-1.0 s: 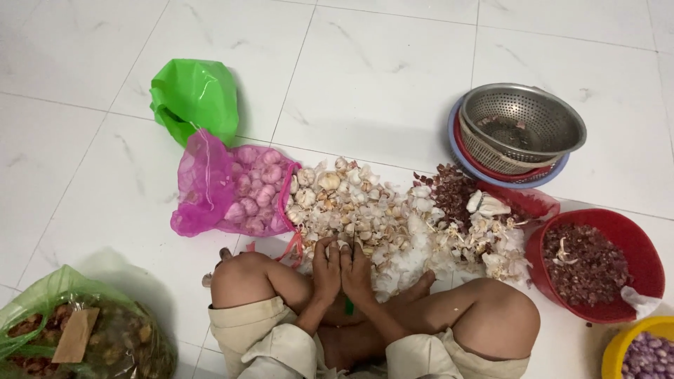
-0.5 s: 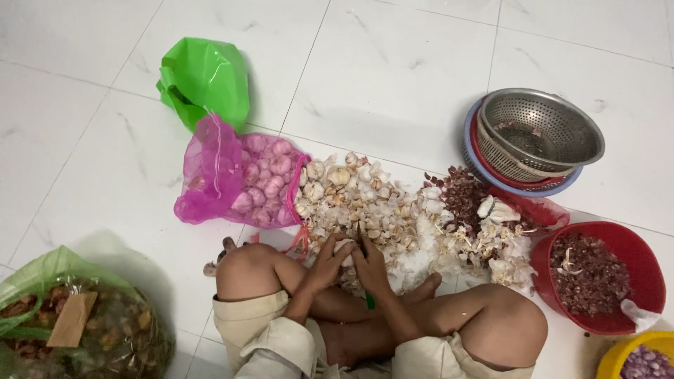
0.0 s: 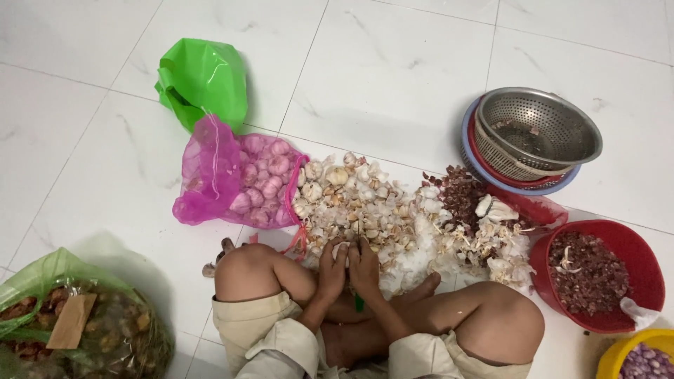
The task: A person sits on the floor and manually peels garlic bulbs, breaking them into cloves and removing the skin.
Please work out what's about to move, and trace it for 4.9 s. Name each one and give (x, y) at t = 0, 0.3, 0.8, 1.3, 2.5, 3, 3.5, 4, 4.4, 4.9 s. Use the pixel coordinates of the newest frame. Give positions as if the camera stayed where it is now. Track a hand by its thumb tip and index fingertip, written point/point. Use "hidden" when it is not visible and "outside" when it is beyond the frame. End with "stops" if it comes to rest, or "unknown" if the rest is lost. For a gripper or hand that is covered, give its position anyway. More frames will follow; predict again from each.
green-handled knife: (358, 267) (359, 267) (368, 262) (371, 262) (372, 263) (382, 256) (366, 261) (375, 256) (365, 253) (365, 258)
white garlic bulb: (341, 251) (342, 250) (355, 244) (350, 247) (352, 243) (341, 237) (352, 242) (354, 233) stops
left hand: (344, 246)/(346, 240) (344, 247)/(344, 240) (357, 255)/(348, 231) (354, 243)/(356, 233) (343, 227)/(352, 229) (331, 220)/(339, 228) (344, 229)/(347, 235) (345, 221)/(354, 220) (350, 226)/(358, 222) (345, 220)/(352, 226)
right hand: (352, 244)/(350, 247) (355, 242)/(352, 249) (370, 235)/(360, 246) (366, 234)/(359, 248) (355, 239)/(356, 238) (379, 226)/(387, 225) (366, 231)/(355, 242) (387, 224)/(380, 228) (371, 225)/(359, 236) (363, 224)/(360, 219)

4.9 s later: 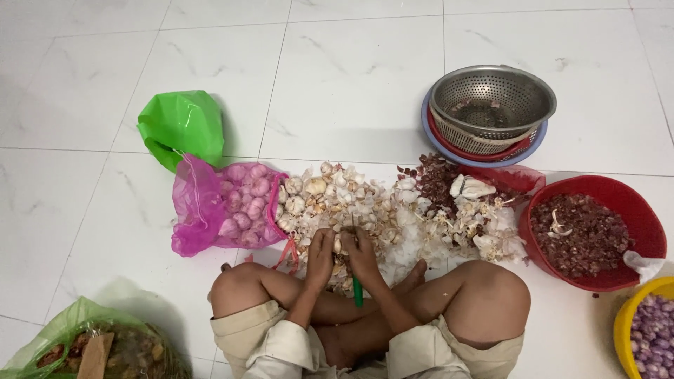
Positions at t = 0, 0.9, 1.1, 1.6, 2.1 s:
left hand: (327, 231)/(336, 235) (336, 237)/(338, 245) (336, 236)/(340, 247) (345, 241)/(343, 244) (341, 242)/(347, 243)
right hand: (346, 230)/(346, 226) (352, 234)/(342, 250) (355, 233)/(346, 249) stops

